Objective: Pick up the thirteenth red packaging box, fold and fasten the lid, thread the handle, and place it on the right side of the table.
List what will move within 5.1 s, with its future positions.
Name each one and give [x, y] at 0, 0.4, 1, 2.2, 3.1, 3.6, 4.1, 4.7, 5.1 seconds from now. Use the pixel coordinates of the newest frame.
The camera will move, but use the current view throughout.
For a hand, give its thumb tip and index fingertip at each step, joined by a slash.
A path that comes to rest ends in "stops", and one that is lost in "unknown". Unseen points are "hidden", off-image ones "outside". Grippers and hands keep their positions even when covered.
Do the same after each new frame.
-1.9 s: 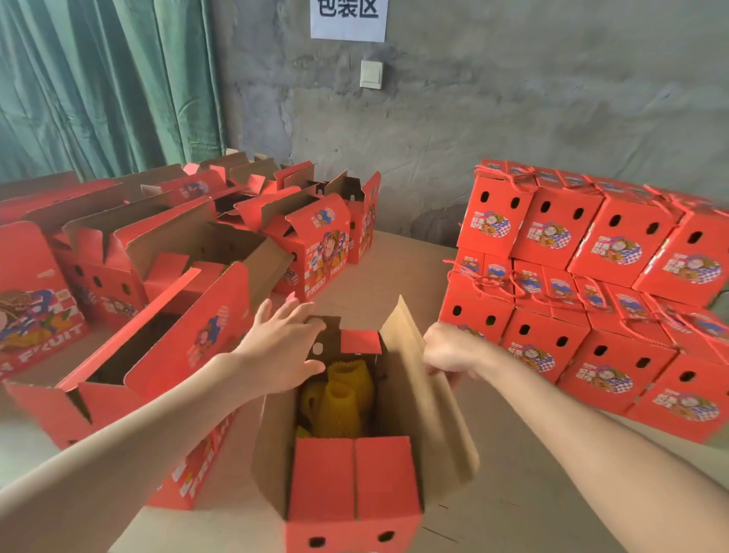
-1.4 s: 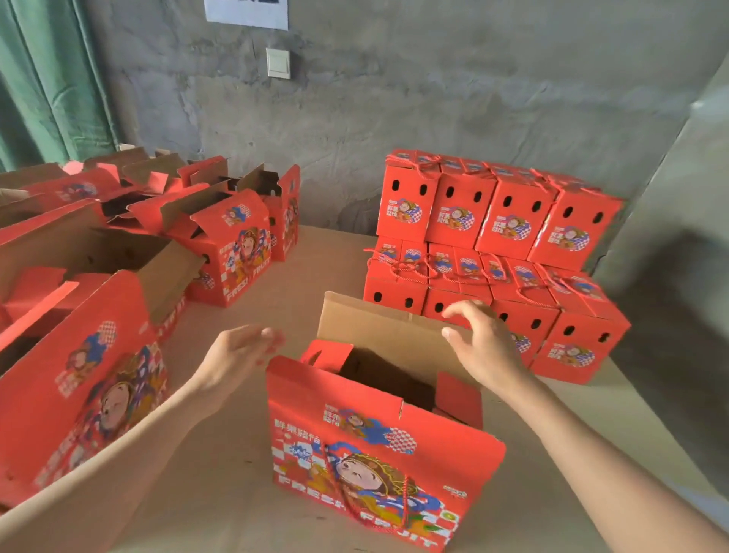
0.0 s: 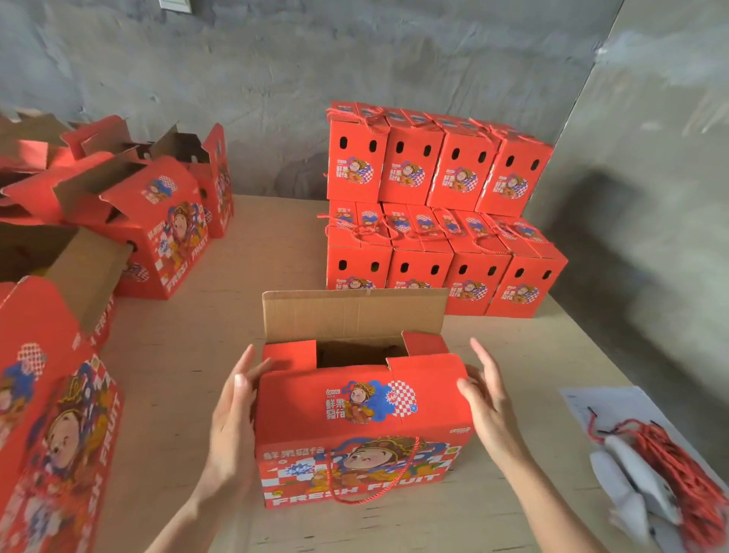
red fruit gift box with rope handles: [362, 416] [361, 417] [363, 416] [366, 410] [366, 412] [365, 411] [361, 409] [366, 403] [384, 395]
left hand: [250, 374]/[264, 348] [274, 380]/[286, 382] [277, 375]/[266, 369] [300, 381]/[289, 327] [339, 379]/[310, 335] [359, 377]/[344, 325] [339, 361]/[348, 327] [357, 398]/[347, 379] [333, 323]/[316, 293]
right hand: [458, 379]/[460, 346] [454, 361]/[447, 374] [449, 368]/[451, 339] [441, 360]/[426, 339] [437, 366]/[421, 343] [437, 368]/[420, 345] [422, 378]/[400, 355] [415, 360]/[404, 338] [403, 396]/[420, 357]

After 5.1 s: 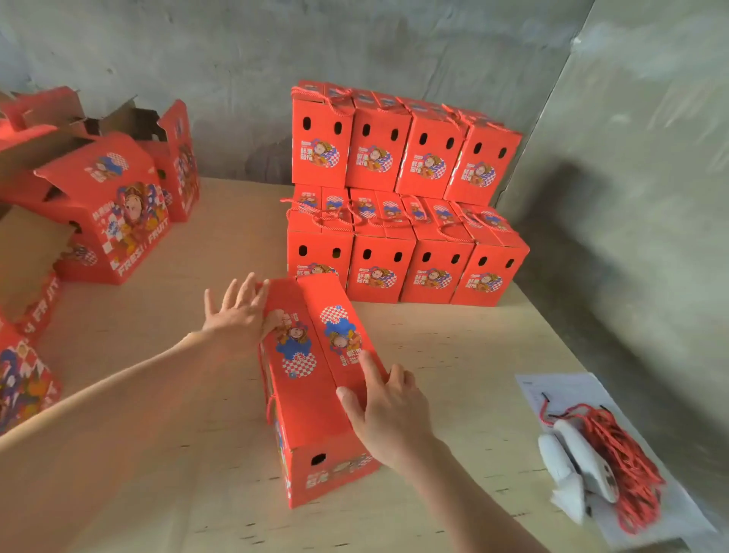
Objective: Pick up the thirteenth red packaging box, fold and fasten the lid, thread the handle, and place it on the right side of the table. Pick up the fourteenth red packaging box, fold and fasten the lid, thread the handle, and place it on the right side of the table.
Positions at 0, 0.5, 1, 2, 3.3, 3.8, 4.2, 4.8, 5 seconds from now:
red fruit gift box with rope handles: [325, 382] [316, 401] [314, 439] [290, 405] [469, 198] [560, 149] [570, 155] [568, 146] [553, 152]
left hand: [280, 310]/[266, 279] [274, 382]/[281, 425] [259, 331]/[269, 348] [306, 363]/[293, 316] [497, 255]/[499, 193] [528, 197]/[526, 164] [531, 184]/[523, 160] [497, 192]/[503, 155] [448, 204]/[453, 196]
right hand: [342, 383]/[365, 344] [361, 340]/[362, 353] [356, 311]/[345, 318] [328, 247]/[326, 255] [528, 48]/[529, 42] [559, 84]/[562, 90] [530, 169]/[529, 150] [508, 170]/[513, 153] [504, 179]/[516, 153]

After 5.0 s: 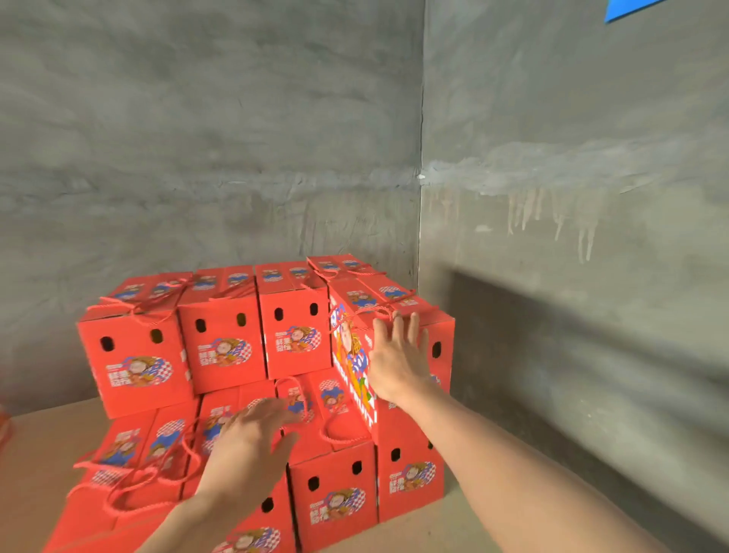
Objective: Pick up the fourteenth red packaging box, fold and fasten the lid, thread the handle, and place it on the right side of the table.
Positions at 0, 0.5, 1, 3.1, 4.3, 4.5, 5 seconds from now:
red fruit gift box with rope handles: [390, 351] [347, 395] stops
right hand: [375, 352]/[379, 315] outside unknown

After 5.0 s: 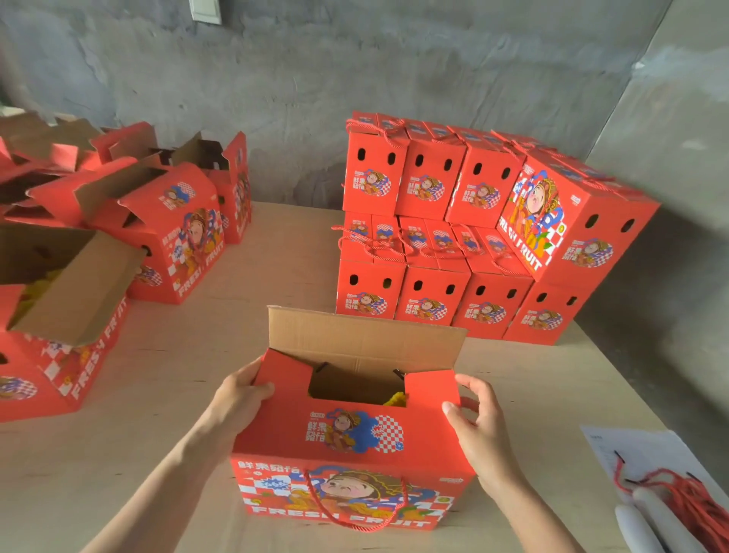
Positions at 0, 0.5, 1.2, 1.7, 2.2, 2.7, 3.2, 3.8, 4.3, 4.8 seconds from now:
red fruit gift box with rope handles: [355, 439] [356, 445] [352, 441] [352, 439] [355, 437] [353, 436] [351, 433] [347, 404] [369, 420] [372, 423]
left hand: [269, 388]/[289, 361] [296, 397]/[235, 347] [322, 401]/[313, 349] [349, 393]/[336, 346] [370, 397]/[359, 342] [346, 399]/[359, 352] [333, 381]/[350, 345] [350, 370]/[345, 365] [304, 353]/[305, 381] [319, 400]/[321, 415]
right hand: [444, 401]/[452, 374] [438, 405]/[437, 365] [441, 398]/[428, 367] [439, 398]/[426, 368] [405, 395]/[385, 362] [398, 398]/[375, 366] [399, 405]/[373, 377] [391, 373]/[389, 348] [410, 396]/[430, 395] [424, 357]/[413, 371]

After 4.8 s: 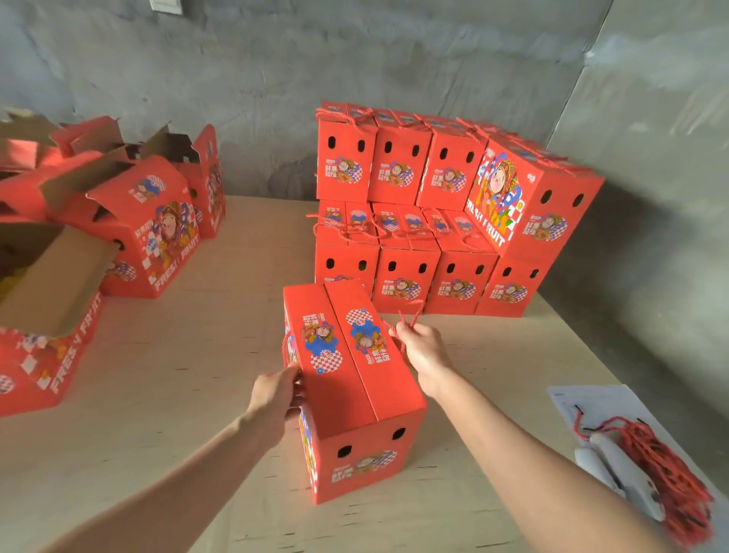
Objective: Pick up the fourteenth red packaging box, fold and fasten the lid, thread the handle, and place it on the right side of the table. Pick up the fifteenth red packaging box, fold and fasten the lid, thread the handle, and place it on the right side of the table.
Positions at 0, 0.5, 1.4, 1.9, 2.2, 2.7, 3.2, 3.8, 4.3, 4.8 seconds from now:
red fruit gift box with rope handles: [351, 388] [357, 407] [371, 385] [403, 315] [474, 223] [507, 171] [501, 182] [487, 179] [366, 166] hidden
open red box with yellow fruit: [46, 314] [46, 314] [46, 314] [46, 314] [46, 314] [46, 314] [46, 314] [46, 314] [46, 314] outside
left hand: [300, 372]/[302, 383] [350, 259]/[339, 291] [365, 378]/[349, 325] [435, 332]/[435, 294] [486, 254]/[486, 203] [486, 191]/[487, 161] [470, 181]/[475, 156] [382, 251]/[384, 242] [80, 277]/[66, 247] [56, 282]/[50, 270]
right hand: [396, 325]/[387, 339] [342, 310]/[328, 301] [396, 312]/[407, 311] [416, 156]/[420, 164] [508, 49]/[514, 54] [517, 103]/[524, 109] [490, 184]/[486, 152] [483, 188]/[485, 161] [221, 269]/[208, 259] [106, 236]/[97, 212]

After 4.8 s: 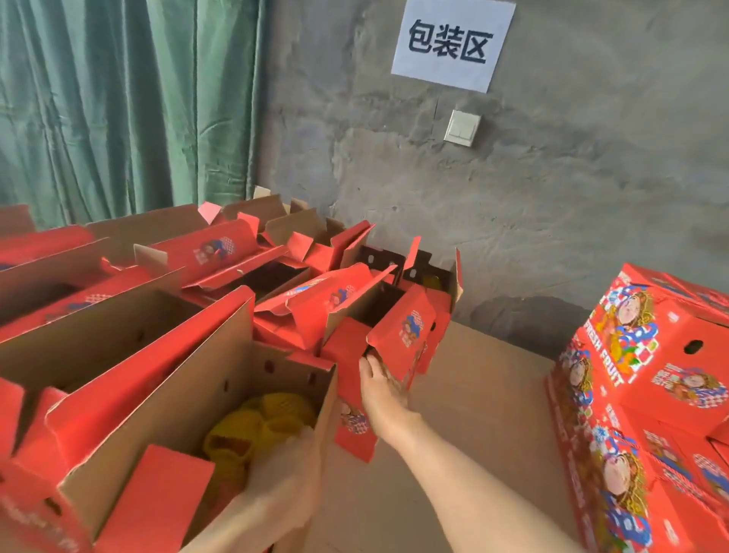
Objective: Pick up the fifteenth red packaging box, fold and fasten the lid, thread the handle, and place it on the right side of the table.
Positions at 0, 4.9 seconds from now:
red fruit gift box with rope handles: [382, 359] outside
open red box with yellow fruit: [205, 445] outside
left hand: [312, 455]/[305, 423] outside
right hand: [366, 387]/[364, 349] outside

